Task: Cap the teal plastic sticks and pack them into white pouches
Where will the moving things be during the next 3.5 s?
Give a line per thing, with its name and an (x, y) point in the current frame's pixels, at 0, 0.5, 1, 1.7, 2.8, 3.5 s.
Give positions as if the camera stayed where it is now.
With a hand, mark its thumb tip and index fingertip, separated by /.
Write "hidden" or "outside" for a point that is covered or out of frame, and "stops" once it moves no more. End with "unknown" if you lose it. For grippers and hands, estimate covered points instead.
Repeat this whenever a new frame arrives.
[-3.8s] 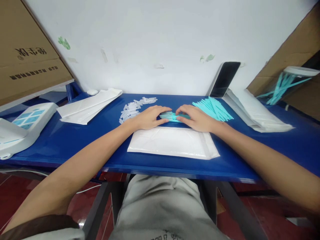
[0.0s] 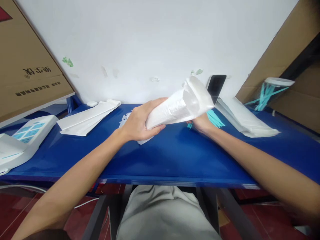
bundle of capped teal sticks: (191, 123) (199, 105) hidden hidden (182, 120) (185, 123)
white padded pouch: (173, 111) (162, 118) (168, 129) (158, 137) (147, 145) (149, 147)
left hand: (165, 128)/(168, 100) (166, 124)/(166, 104) (174, 133)/(176, 115) (170, 137)/(172, 123) (177, 135)/(168, 138) (180, 137)/(173, 140)

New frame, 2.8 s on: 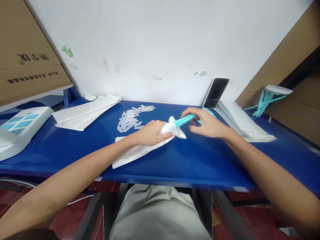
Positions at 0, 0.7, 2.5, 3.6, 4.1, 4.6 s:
white padded pouch: (147, 143) (149, 146) (188, 115) (318, 111) (268, 120) (249, 122)
left hand: (178, 135)/(169, 138) (181, 137)/(172, 140) (169, 123)/(175, 125) (171, 127)/(172, 131) (144, 108)/(146, 109) (118, 98)/(118, 100)
right hand: (188, 126)/(182, 122) (190, 99)/(176, 110) (221, 96)/(191, 110) (288, 92)/(282, 107) (253, 79)/(252, 74) (230, 99)/(228, 101)

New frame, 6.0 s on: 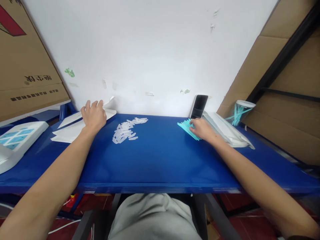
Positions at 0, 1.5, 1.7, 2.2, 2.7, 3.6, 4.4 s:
bunch of uncapped teal sticks: (190, 130) (163, 141) (163, 141) (165, 141) stops
left hand: (105, 109)/(104, 100) (149, 133)/(146, 137) (150, 135)/(140, 139) (154, 137)/(157, 126) (153, 137)/(156, 132) (155, 138)/(157, 136) (156, 140)/(160, 137)
right hand: (191, 127)/(190, 125) (168, 144)/(161, 143) (167, 145)/(162, 145) (167, 146)/(163, 145) (167, 146)/(166, 147) (167, 146)/(161, 142) (169, 140)/(164, 136)

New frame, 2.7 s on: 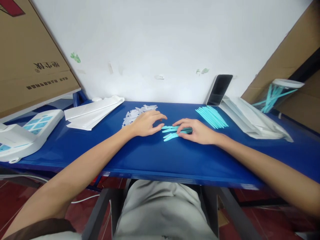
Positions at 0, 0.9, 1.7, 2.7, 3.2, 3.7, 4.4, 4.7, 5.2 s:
left hand: (163, 125)/(167, 120) (166, 127)/(168, 124) (166, 129)/(171, 125) (176, 139)/(178, 127) (173, 137)/(176, 128) (172, 136)/(176, 129) (169, 129)/(172, 121) stops
right hand: (179, 135)/(177, 136) (179, 135)/(172, 130) (181, 129)/(175, 124) (191, 120)/(184, 115) (207, 118)/(206, 113) (204, 118)/(203, 117) (193, 122)/(186, 120) (187, 124)/(177, 123) (201, 118)/(199, 122)

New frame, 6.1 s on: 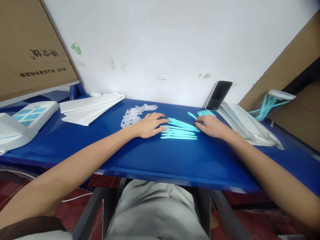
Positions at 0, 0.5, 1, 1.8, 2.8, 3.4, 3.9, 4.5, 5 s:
bunch of uncapped teal sticks: (179, 131) (179, 130) (179, 130) (177, 129) (176, 129) (176, 125) stops
left hand: (168, 128)/(170, 122) (168, 128)/(169, 121) (168, 129)/(169, 123) (165, 122)/(165, 119) (169, 141)/(171, 121) (167, 129)/(168, 118) (166, 126)/(168, 122) (166, 131)/(170, 124) (167, 130)/(168, 120)
right hand: (195, 122)/(194, 126) (186, 126)/(181, 121) (183, 130)/(178, 124) (178, 136)/(171, 124) (179, 133)/(174, 123) (176, 128)/(173, 120) (178, 133)/(173, 124) (177, 137)/(170, 131) (177, 135)/(172, 122)

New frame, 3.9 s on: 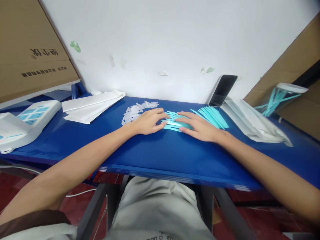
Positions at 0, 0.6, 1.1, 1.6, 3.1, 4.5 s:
right hand: (179, 130)/(174, 121) (178, 134)/(171, 128) (179, 132)/(173, 119) (179, 133)/(174, 119) (181, 131)/(173, 127) (182, 126)/(177, 119)

